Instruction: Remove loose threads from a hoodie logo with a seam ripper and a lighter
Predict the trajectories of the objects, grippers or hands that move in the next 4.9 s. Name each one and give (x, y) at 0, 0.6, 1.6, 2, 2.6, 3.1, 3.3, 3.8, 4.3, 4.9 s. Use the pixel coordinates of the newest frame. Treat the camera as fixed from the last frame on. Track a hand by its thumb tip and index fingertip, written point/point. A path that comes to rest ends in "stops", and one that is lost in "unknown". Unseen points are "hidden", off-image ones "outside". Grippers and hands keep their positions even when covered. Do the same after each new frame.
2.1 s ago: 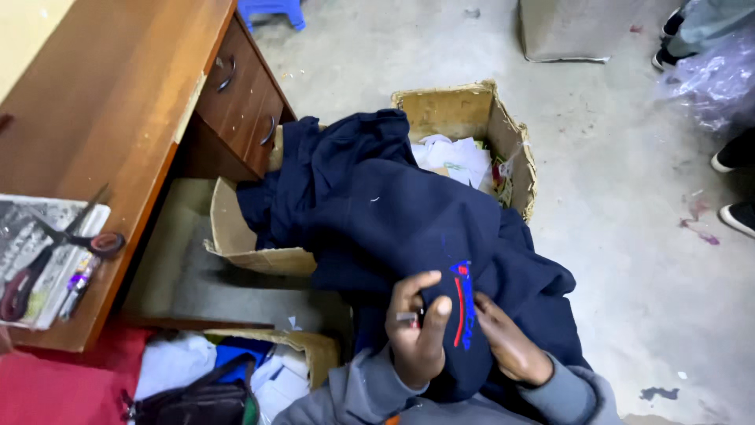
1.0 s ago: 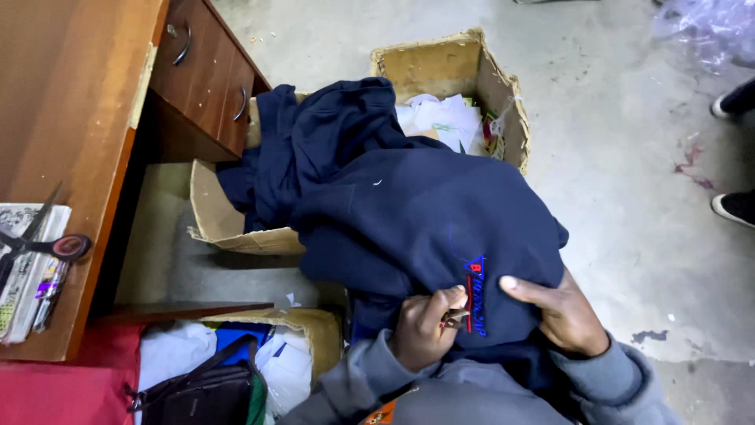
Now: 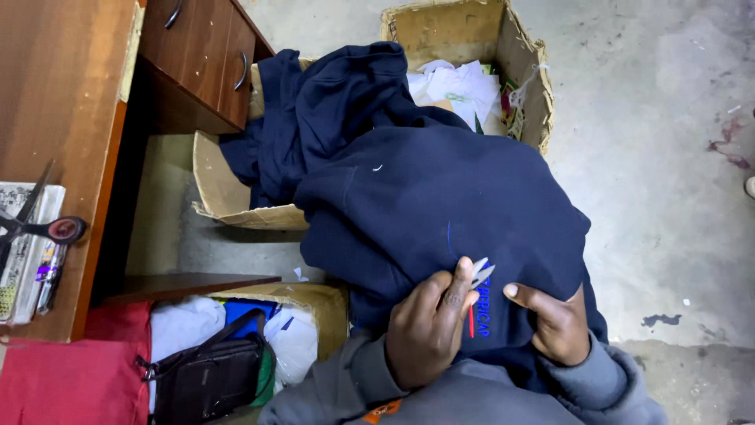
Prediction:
red-handled thread snips: (478, 275) (461, 272) (481, 287) (478, 287) (472, 288) (469, 279) (469, 277) (469, 277) (470, 278) (472, 285)
left hand: (474, 293)/(464, 262) (465, 290)/(451, 259) (477, 303)/(471, 272) (471, 305)/(473, 276) (464, 302)/(462, 270) (455, 289)/(465, 268) (455, 291)/(467, 267) (458, 291)/(467, 267) (458, 292)/(466, 267) (463, 303)/(467, 274)
right hand: (508, 285)/(529, 234) (511, 289)/(532, 230) (512, 282)/(516, 233) (511, 284)/(503, 240) stops

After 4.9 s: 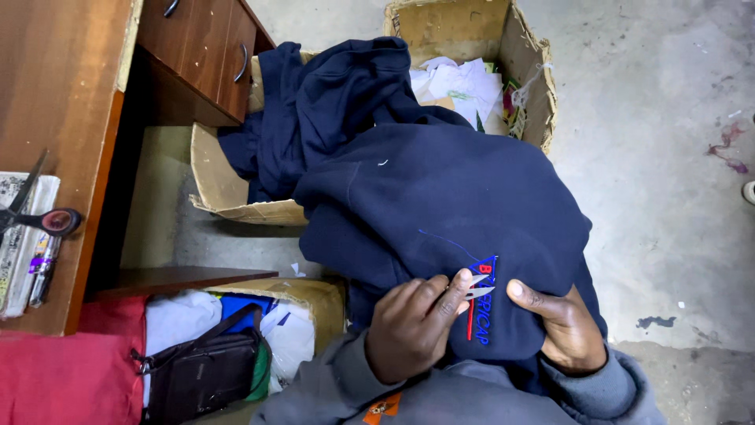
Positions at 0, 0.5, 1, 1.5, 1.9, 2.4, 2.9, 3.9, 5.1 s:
navy hoodie with embroidered logo: (446, 229) (445, 229) (445, 230) (447, 228) (445, 227) (461, 225) (449, 231) stops
red-handled thread snips: (474, 288) (474, 281) (472, 281) (461, 279) (456, 267) (361, 170) (477, 271) (455, 268) (459, 263)
left hand: (464, 305)/(469, 277) (464, 300)/(463, 274) (463, 302)/(459, 271) (456, 264)/(471, 255) (470, 283)/(473, 292) (367, 195)/(377, 182) (473, 290)/(475, 239) (447, 270)/(457, 253) (452, 262)/(459, 248)
right hand: (510, 288)/(503, 243) (509, 289)/(505, 244) (512, 289)/(511, 241) (514, 290)/(524, 232) (512, 291)/(524, 231) (524, 286)/(541, 221) (504, 271)/(520, 206) (511, 276)/(501, 235) (505, 287)/(492, 245)

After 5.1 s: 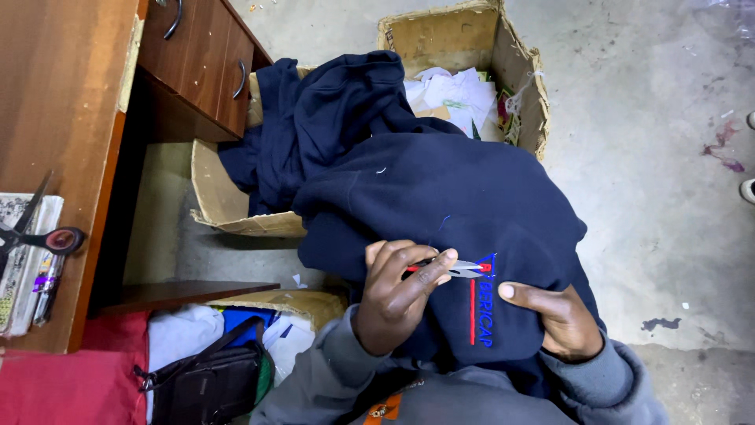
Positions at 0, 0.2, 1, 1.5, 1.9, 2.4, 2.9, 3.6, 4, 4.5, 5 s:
red-handled thread snips: (452, 268) (455, 269) (452, 306) (453, 306) (455, 307) (455, 302) (448, 298) (448, 298) (452, 294) (447, 294) (450, 312)
left hand: (445, 268)/(451, 253) (451, 269)/(457, 254) (459, 315)/(458, 291) (461, 320)/(463, 293) (466, 318)/(466, 292) (466, 304)/(463, 289) (457, 309)/(456, 283) (458, 307)/(457, 281) (460, 297)/(459, 282) (456, 294)/(455, 277) (454, 325)/(457, 295)
right hand: (499, 291)/(486, 250) (501, 291)/(492, 247) (505, 300)/(492, 256) (508, 304)/(490, 264) (505, 301)/(480, 278) (503, 302)/(478, 277) (506, 300)/(486, 262) (504, 297)/(483, 259) (502, 300)/(485, 260) (503, 296)/(486, 259) (509, 295)/(500, 246)

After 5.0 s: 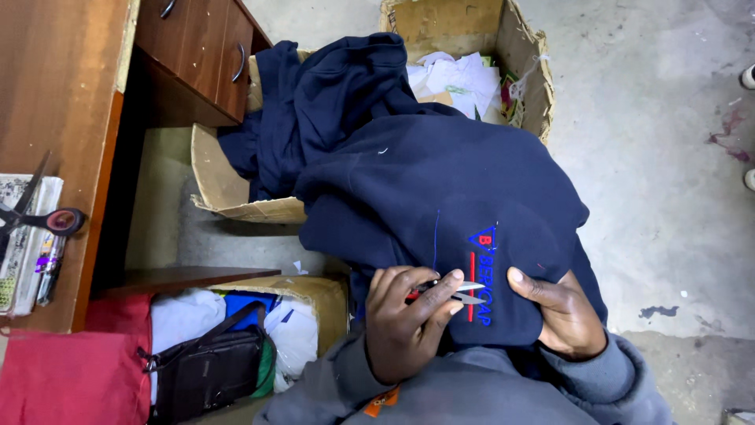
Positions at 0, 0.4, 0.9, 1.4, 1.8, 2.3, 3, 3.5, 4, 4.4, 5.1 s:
left hand: (456, 304)/(459, 275) (458, 303)/(462, 274) (459, 292)/(464, 275) (468, 295)/(469, 278) (464, 285)/(466, 277) (454, 305)/(457, 280) (452, 316)/(455, 286) (455, 312)/(459, 283) (458, 306)/(459, 284) (455, 307)/(457, 283) (450, 318)/(453, 287)
right hand: (511, 277)/(503, 229) (511, 274)/(501, 227) (508, 278)/(499, 232) (509, 277)/(494, 238) (510, 279)/(496, 240) (507, 300)/(486, 260) (498, 293)/(470, 263) (505, 296)/(477, 273) (505, 296)/(476, 275) (507, 291)/(481, 267) (517, 273)/(495, 245)

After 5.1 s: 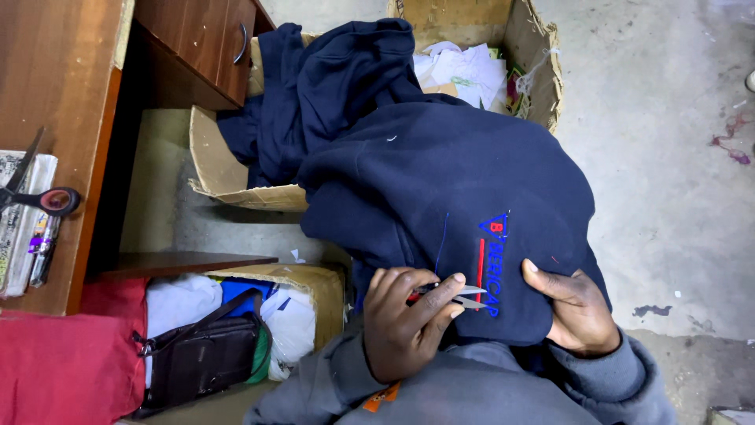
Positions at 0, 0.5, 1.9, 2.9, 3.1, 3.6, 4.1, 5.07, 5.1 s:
red-handled thread snips: (452, 294) (457, 295) (423, 293) (457, 291) (441, 268) (456, 257) (467, 270) (469, 261) (470, 261)
left hand: (458, 309)/(462, 279) (465, 306)/(467, 279) (435, 312)/(439, 348) (492, 309)/(502, 279) (448, 259)/(459, 246) (475, 286)/(455, 223) (470, 283)/(467, 258) (464, 272)/(468, 253) (464, 271)/(468, 253)
right hand: (524, 267)/(502, 238) (522, 267)/(500, 241) (521, 307)/(528, 234) (497, 256)/(489, 221) (502, 261)/(506, 204) (504, 257)/(510, 203) (505, 260)/(517, 199) stops

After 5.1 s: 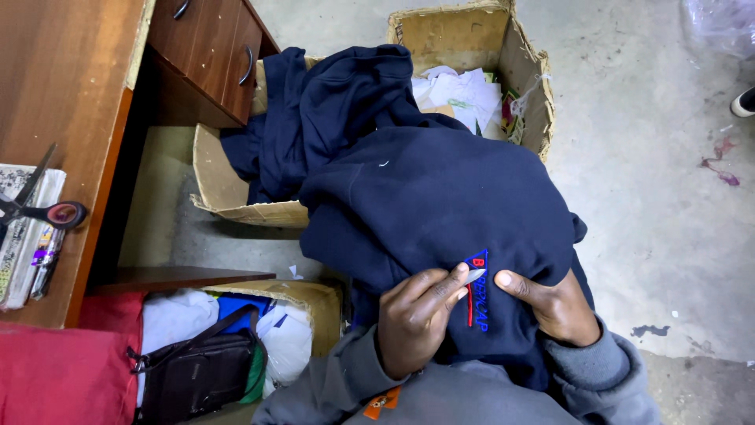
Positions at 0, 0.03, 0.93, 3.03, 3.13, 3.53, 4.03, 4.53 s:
navy hoodie with embroidered logo: (444, 231) (444, 231) (443, 232) hidden (442, 217) (439, 249) (436, 237) (430, 241)
purple lighter: (41, 250) (41, 250) (41, 250) hidden hidden hidden (411, 301) (424, 298)
left hand: (463, 288)/(466, 269) (463, 287)/(467, 269) (459, 289)/(465, 270) (23, 220)/(18, 226) (62, 235)/(35, 235) (33, 274)/(21, 252) (441, 300)/(438, 281) (448, 294)/(447, 314)

